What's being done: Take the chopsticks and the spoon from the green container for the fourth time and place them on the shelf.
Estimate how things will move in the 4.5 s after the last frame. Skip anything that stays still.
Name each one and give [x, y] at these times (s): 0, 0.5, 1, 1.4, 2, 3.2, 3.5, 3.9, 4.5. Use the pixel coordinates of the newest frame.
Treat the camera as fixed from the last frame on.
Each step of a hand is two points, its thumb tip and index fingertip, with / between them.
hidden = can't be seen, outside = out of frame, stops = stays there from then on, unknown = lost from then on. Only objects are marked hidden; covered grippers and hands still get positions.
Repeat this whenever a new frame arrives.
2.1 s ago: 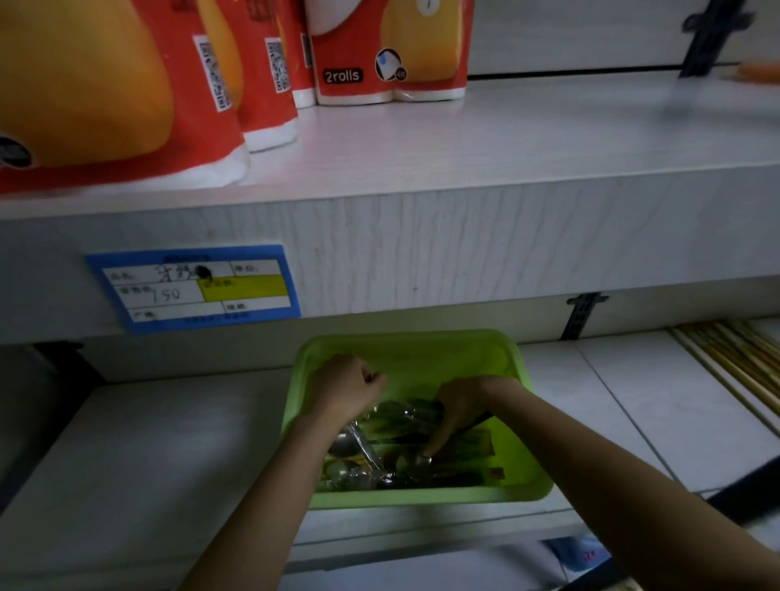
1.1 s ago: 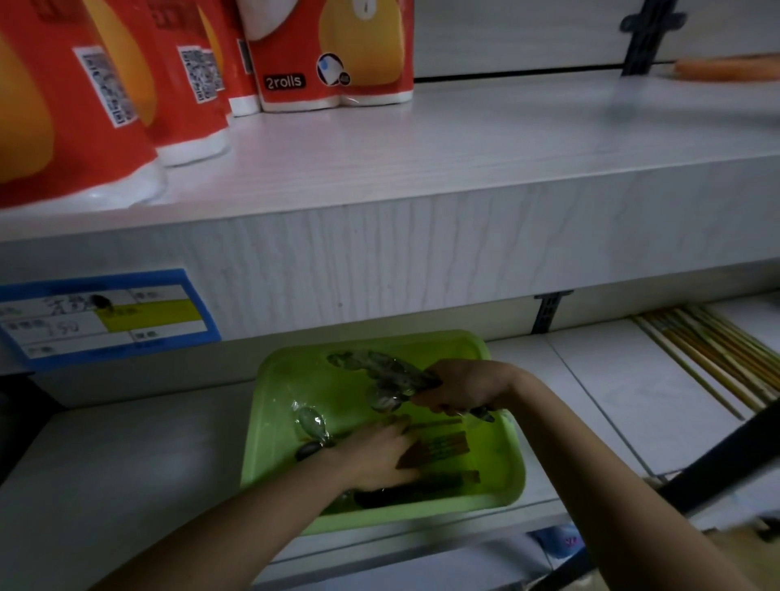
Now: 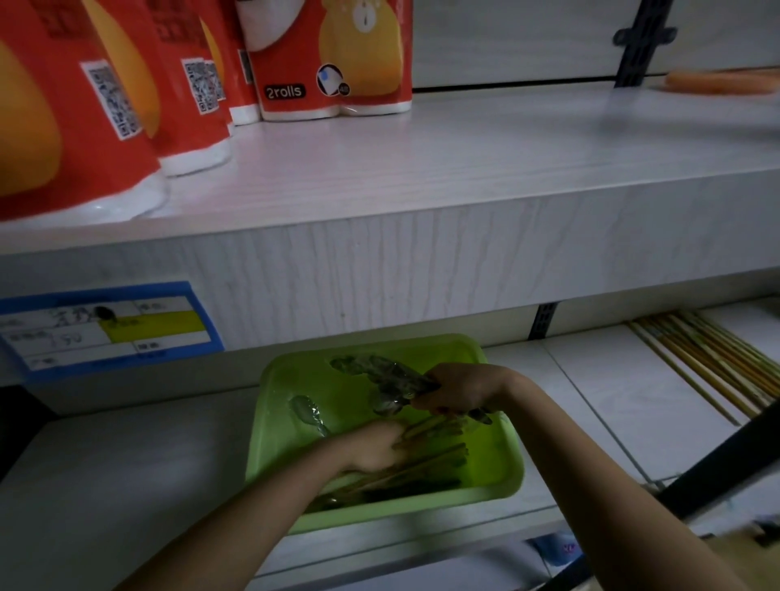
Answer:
bunch of plastic-wrapped metal spoons: [408, 385] [480, 347] [523, 366] [577, 384] outside outside outside outside outside
bunch of yellow wooden chopsticks: [396, 448] [373, 406] [400, 391] [439, 365] [701, 578] outside outside [777, 349] [775, 356]
left hand: [407, 449]/[396, 453] [432, 361]/[426, 374] [420, 323]/[426, 349] [425, 281]/[438, 297] [683, 448]/[697, 483] outside [773, 323]/outside [723, 321]/[743, 332] [717, 324]/[681, 313]
right hand: [410, 399]/[435, 409] [457, 345]/[477, 360] [500, 365]/[500, 377] [543, 386]/[534, 389] outside outside outside outside outside

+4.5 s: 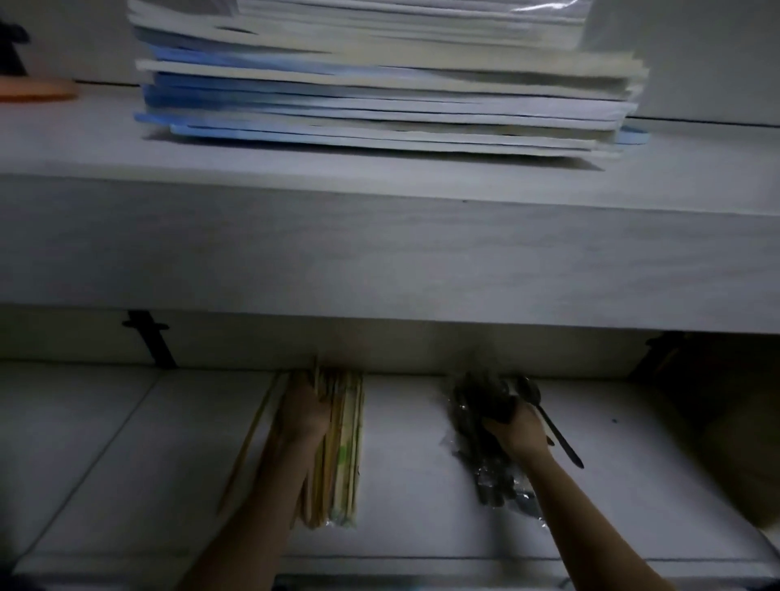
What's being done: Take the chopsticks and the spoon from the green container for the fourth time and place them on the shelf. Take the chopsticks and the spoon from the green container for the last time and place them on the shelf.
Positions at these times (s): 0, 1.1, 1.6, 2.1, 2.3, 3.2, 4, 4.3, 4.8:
left hand: [329, 394]/[307, 373] outside outside outside outside outside outside outside outside
right hand: [484, 420]/[499, 411] outside outside outside outside outside outside outside outside

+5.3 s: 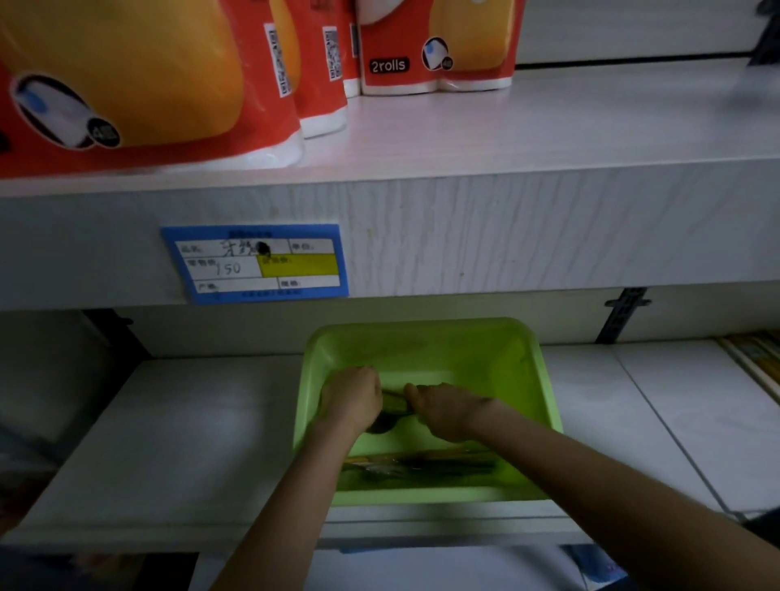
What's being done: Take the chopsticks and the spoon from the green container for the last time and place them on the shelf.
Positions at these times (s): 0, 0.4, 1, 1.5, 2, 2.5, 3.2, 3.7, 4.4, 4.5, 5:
bunch of plastic-wrapped metal spoons: [408, 412] [431, 457] [423, 434] [416, 460] [424, 419] [403, 457] [445, 415] [519, 386] [607, 404] [630, 415] outside
small bunch of wooden chopsticks: [414, 459] [414, 459] [414, 459] [414, 459] [414, 459] [414, 459] [414, 459] [430, 439] [419, 352] [441, 336] outside
left hand: [371, 379]/[372, 388] [375, 387]/[378, 394] [372, 386]/[375, 394] [369, 389]/[372, 399] [366, 395]/[376, 400] [367, 403]/[371, 411] [391, 402]/[396, 412] [405, 446]/[407, 425] [430, 356]/[423, 368] [447, 338]/[437, 350] [707, 484]/[683, 502]
right hand: [426, 410]/[408, 393] [441, 476]/[441, 451] [420, 448]/[431, 450] [422, 470]/[424, 453] [426, 429]/[428, 422] [414, 458]/[412, 442] [467, 418]/[476, 417] [522, 402]/[547, 404] [575, 400]/[567, 409] [596, 402]/[579, 413] outside

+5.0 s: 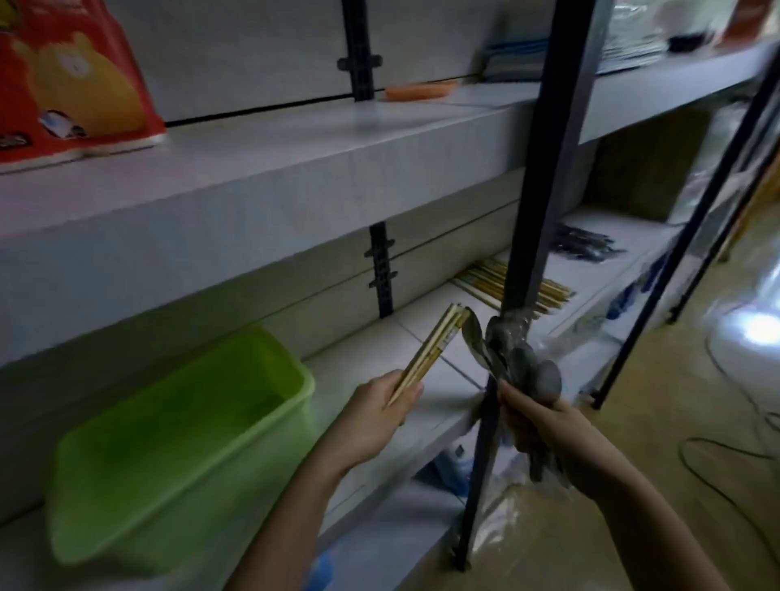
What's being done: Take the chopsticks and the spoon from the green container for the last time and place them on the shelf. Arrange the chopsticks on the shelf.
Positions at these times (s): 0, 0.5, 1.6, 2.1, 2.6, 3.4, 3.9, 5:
bunch of plastic-wrapped metal spoons: [524, 384] [736, 397] [659, 236] [601, 222] [573, 226] hidden hidden hidden
small bunch of wooden chopsticks: [412, 373] [676, 376] [585, 235] [525, 253] [521, 266] [512, 290] [512, 290] hidden
pile of yellow wooden chopsticks: [512, 288] [512, 288] [512, 288] [512, 288] [512, 288] [522, 286] [522, 284] [541, 265]
left hand: [422, 379]/[415, 399] [608, 377]/[615, 392] [566, 244]/[573, 253] [519, 260]/[513, 268] [519, 264]/[508, 267] [511, 286]/[501, 287] [507, 293]/[490, 290] [528, 269]/[514, 272]
right hand: [502, 392]/[494, 412] [698, 398]/[702, 419] [638, 234]/[638, 242] [593, 227]/[589, 232] [561, 227]/[558, 225] [537, 267]/[532, 266] [533, 271]/[537, 267] [539, 267]/[540, 269]

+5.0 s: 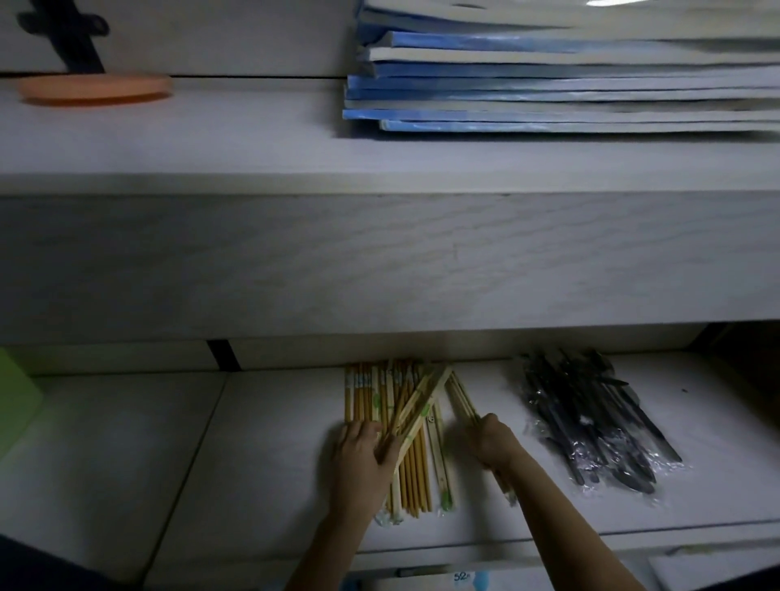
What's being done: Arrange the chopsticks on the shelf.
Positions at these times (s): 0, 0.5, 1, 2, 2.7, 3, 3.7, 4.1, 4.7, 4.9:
bundle of pale chopsticks in green-printed wrappers: [475, 429] [477, 428] [446, 422] [367, 420] [285, 446] stops
left hand: [399, 428]/[387, 417] [414, 422]/[400, 400] [399, 418]/[394, 427] [284, 453]/[287, 445] [334, 448]/[344, 450] [385, 446]/[378, 438] [359, 439]/[361, 442] [379, 455]/[376, 460] [392, 461]/[378, 467] [392, 458]/[380, 467]
right hand: [461, 427]/[476, 427] [444, 435]/[459, 446] [431, 437]/[451, 443] [353, 430]/[353, 436] [371, 419]/[366, 415] [430, 417]/[445, 425] [447, 430]/[454, 432] [392, 456]/[408, 462] [426, 436]/[432, 459] [454, 438]/[454, 452]

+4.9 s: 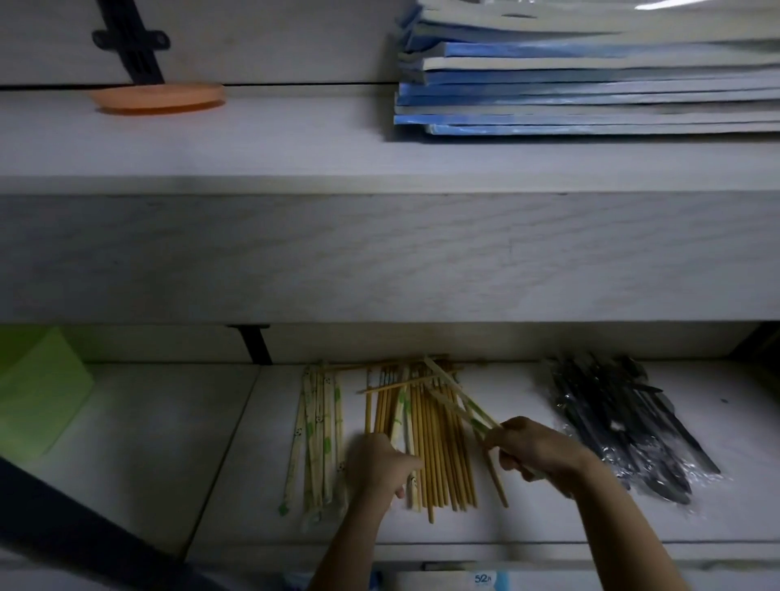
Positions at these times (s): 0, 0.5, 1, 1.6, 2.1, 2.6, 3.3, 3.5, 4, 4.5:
bundle of pale chopsticks in green-printed wrappers: [317, 439] [317, 439] [317, 439] [304, 443] [298, 447] [293, 441] [278, 434] [276, 434] [281, 433] [281, 445]
left hand: [418, 454]/[406, 462] [403, 470]/[407, 485] [272, 477]/[284, 489] [299, 435]/[300, 445] [292, 433]/[309, 451] [288, 423]/[279, 417] [311, 378]/[296, 372] [307, 380]/[289, 382] [323, 422]/[294, 414] [302, 433]/[278, 416]
right hand: [481, 436]/[481, 450] [492, 426]/[504, 453] [359, 431]/[352, 438] [313, 441]/[313, 448] [289, 436]/[307, 441] [286, 454]/[287, 436] [267, 456]/[262, 431] [261, 460]/[259, 447] [270, 491]/[268, 466] [256, 485]/[259, 482]

